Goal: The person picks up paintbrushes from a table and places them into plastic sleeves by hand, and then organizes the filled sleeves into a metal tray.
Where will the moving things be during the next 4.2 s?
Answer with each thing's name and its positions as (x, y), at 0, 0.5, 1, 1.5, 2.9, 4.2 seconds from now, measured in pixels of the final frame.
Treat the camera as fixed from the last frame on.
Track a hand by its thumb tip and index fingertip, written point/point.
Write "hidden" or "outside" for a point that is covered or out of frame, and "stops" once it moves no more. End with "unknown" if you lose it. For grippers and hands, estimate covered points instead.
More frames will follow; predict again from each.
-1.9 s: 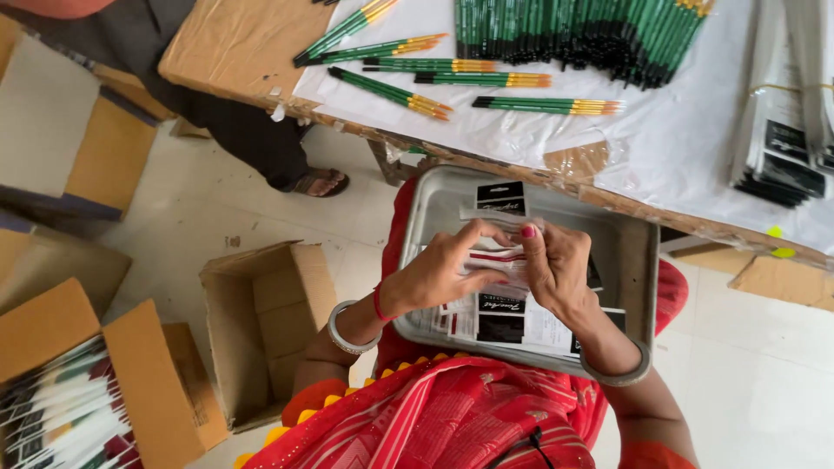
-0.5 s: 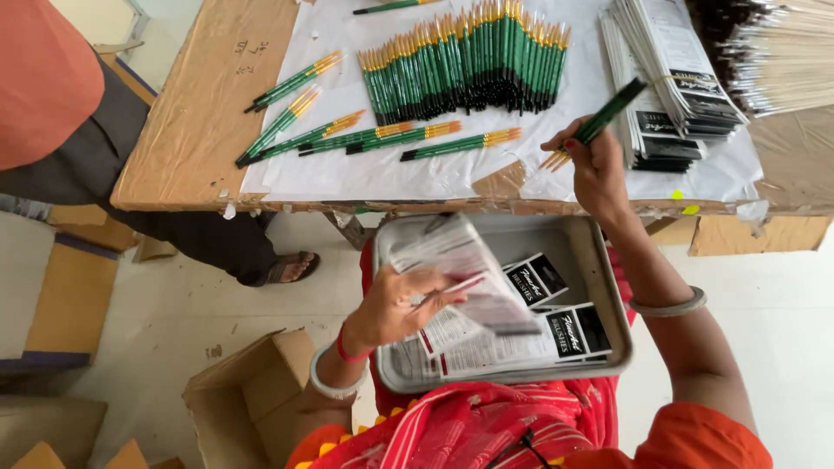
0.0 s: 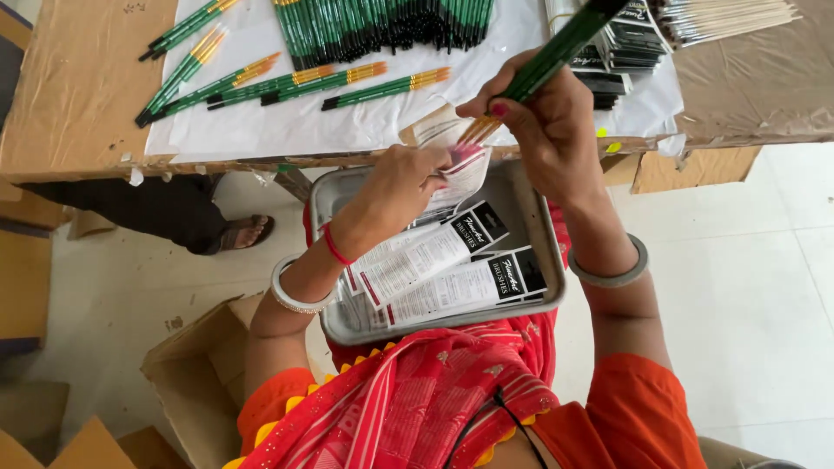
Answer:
set of green paintbrushes: (541, 68) (466, 127) (458, 150) hidden hidden hidden
set of green paintbrushes: (386, 89) (386, 89) (386, 89) (386, 89) (386, 89) (557, 57)
printed plastic brush sleeve: (452, 163) (460, 179) (458, 175) (462, 181) (424, 257) (424, 257)
printed plastic brush sleeve: hidden hidden hidden hidden (410, 224) (396, 188)
left hand: (449, 183)/(449, 168) (461, 177)/(449, 156) (450, 180)/(445, 162) (458, 201)/(440, 192) (422, 246)/(406, 206) (419, 229)/(411, 202)
right hand: (497, 100)/(502, 83) (478, 98)/(462, 62) (465, 184)/(470, 137) (498, 220)/(511, 178) (431, 201)/(429, 205) (532, 102)/(526, 101)

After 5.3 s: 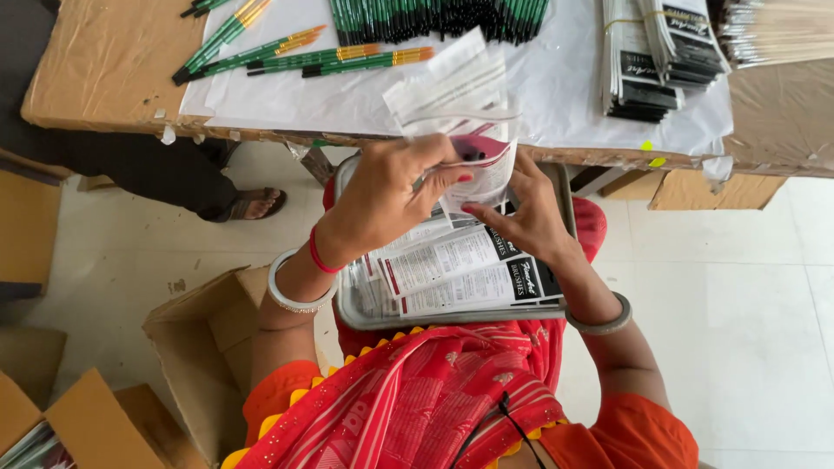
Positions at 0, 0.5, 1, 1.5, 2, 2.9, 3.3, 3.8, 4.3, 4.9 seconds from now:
set of green paintbrushes: (367, 61) (367, 61) (367, 61) (367, 61) (353, 78) (363, 83) (535, 56) (527, 90) (467, 126) (493, 116)
printed plastic brush sleeve: (472, 156) (485, 254) stops
printed plastic brush sleeve: hidden hidden (421, 209) (421, 234) (417, 236) (416, 229) (411, 157) (471, 153) (455, 174) (479, 198)
left hand: (464, 176)/(446, 168) (338, 208)/(344, 175) (438, 241)/(430, 215) (421, 268)/(424, 258) (417, 269)/(420, 261) (419, 267)/(417, 260) (426, 212)/(424, 180) (464, 178)/(449, 170) (455, 165)/(443, 148) (424, 153)/(396, 93)
right hand: (471, 208)/(479, 164) (496, 244)/(491, 223) (445, 178)/(452, 201) (391, 68)/(399, 45) (390, 88)/(386, 64) (412, 85)/(404, 77) (528, 74)/(525, 60) (507, 112)/(518, 61) (507, 162)/(503, 123) (462, 222)/(458, 206)

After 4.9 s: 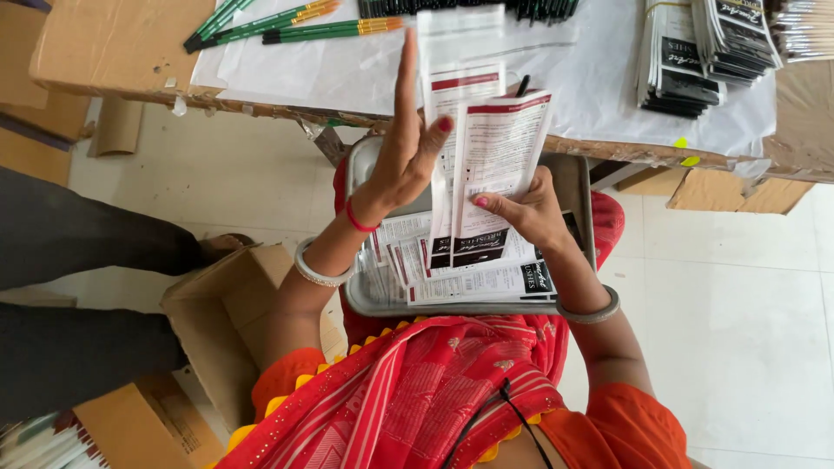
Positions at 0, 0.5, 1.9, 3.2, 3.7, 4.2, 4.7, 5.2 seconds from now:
set of green paintbrushes: (332, 30) (332, 30) (324, 45) (453, 94) (444, 98) (476, 104) (488, 120) hidden
printed plastic brush sleeve: (498, 176) (478, 234) (472, 227) stops
printed plastic brush sleeve: hidden (415, 97) (440, 192) (445, 142) (447, 162) (448, 160) (457, 150) (455, 154)
left hand: (446, 125)/(420, 57) (426, 131)/(426, 97) (449, 237)/(453, 222) (454, 143)/(443, 133) (458, 152)/(458, 130) (457, 153)/(448, 134) (455, 148)/(441, 137) (456, 153)/(442, 143)
right hand: (478, 200)/(476, 183) (508, 216)/(504, 189) (346, 52)/(347, 34) (458, 108)/(452, 52) (491, 137)/(455, 103) (501, 151)/(464, 101) (530, 147)/(510, 110) (512, 153)/(492, 117)

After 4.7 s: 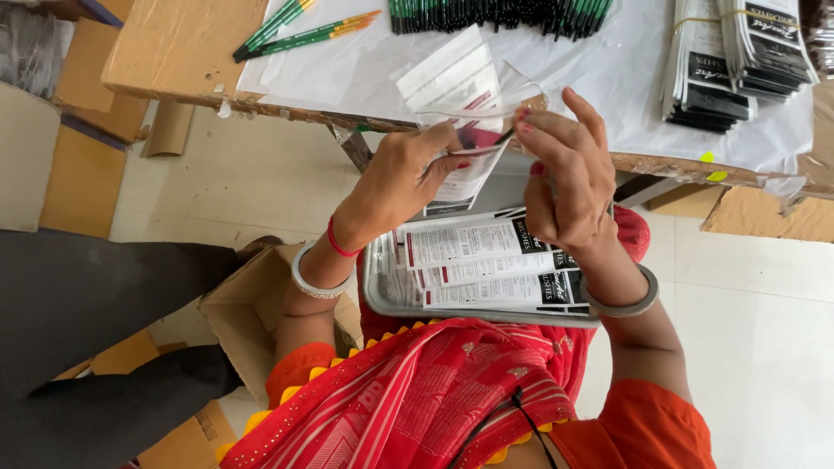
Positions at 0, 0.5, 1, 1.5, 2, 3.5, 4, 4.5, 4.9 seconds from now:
set of green paintbrushes: (313, 34) (313, 34) (313, 34) (313, 34) (313, 34) (564, 57) (475, 127) hidden hidden
printed plastic brush sleeve: (467, 163) (465, 167) (472, 164) (429, 258) stops
printed plastic brush sleeve: hidden hidden hidden (409, 127) (410, 192) (477, 129) (470, 155) (529, 211) (516, 232)
left hand: (467, 161)/(453, 150) (467, 166)/(454, 156) (446, 170)/(383, 54) (414, 154)/(409, 122) (440, 243)/(440, 219) (471, 166)/(489, 132) (469, 145)/(466, 131) (490, 180)/(475, 167) (455, 171)/(459, 175)
right hand: (539, 162)/(517, 126) (523, 168)/(502, 132) (486, 210)/(478, 198) (500, 217)/(499, 185) (426, 160)/(438, 182) (522, 86)/(528, 67) (500, 117)/(491, 99) (494, 236)/(496, 215) (517, 228)/(515, 224)

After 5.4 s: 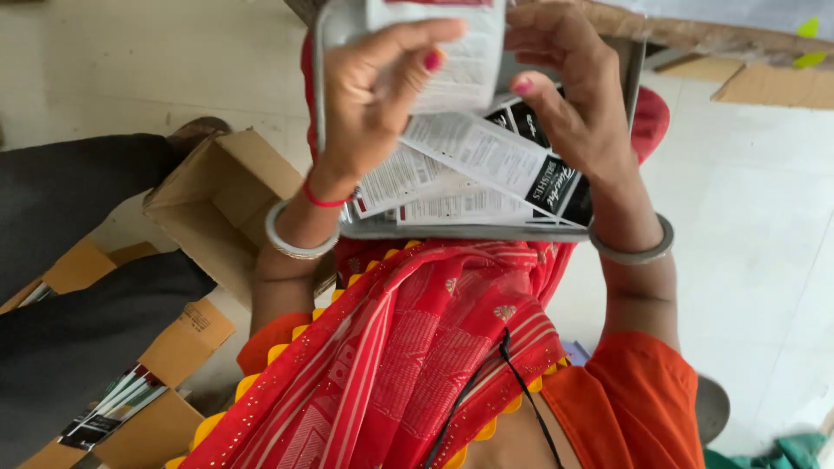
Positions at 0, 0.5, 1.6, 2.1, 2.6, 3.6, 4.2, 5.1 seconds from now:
printed plastic brush sleeve: (443, 52) (424, 82) (384, 68) (375, 16) outside (477, 131) (478, 151) (482, 155)
thin adhesive backing strip: hidden hidden hidden hidden hidden outside (662, 71) hidden
left hand: (430, 52)/(440, 30) (454, 118)/(436, 45) (383, 118)/(385, 101) (384, 53)/(374, 18) (491, 3)/outside (471, 34)/(490, 16) (462, 102)/(480, 40) (449, 112)/(458, 110)
right hand: (500, 98)/(504, 56) (463, 26)/(476, 66) outside outside outside (540, 49)/outside (726, 58)/(711, 61) (551, 118)/(550, 105)

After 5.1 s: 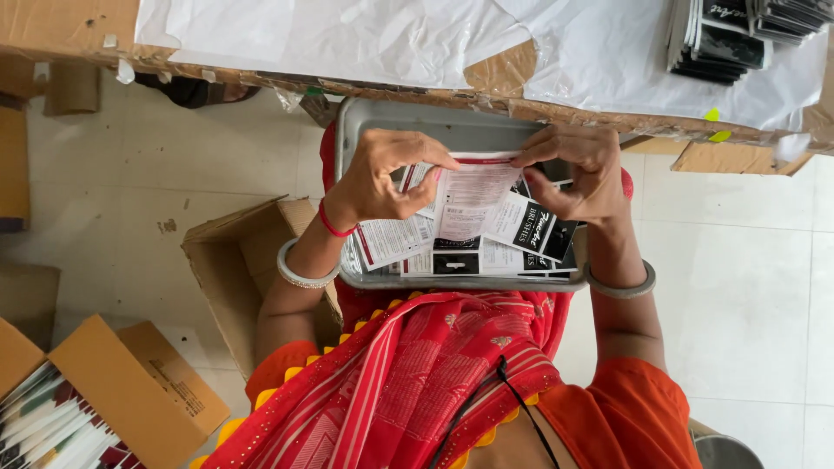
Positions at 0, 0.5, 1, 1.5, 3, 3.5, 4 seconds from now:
printed plastic brush sleeve: (469, 202) (446, 185) outside outside outside hidden hidden
left hand: (442, 170)/(448, 167) (420, 209)/(417, 142) outside outside (765, 13)/outside outside outside
right hand: (524, 173)/(522, 163) (464, 203)/(456, 187) outside outside outside outside outside

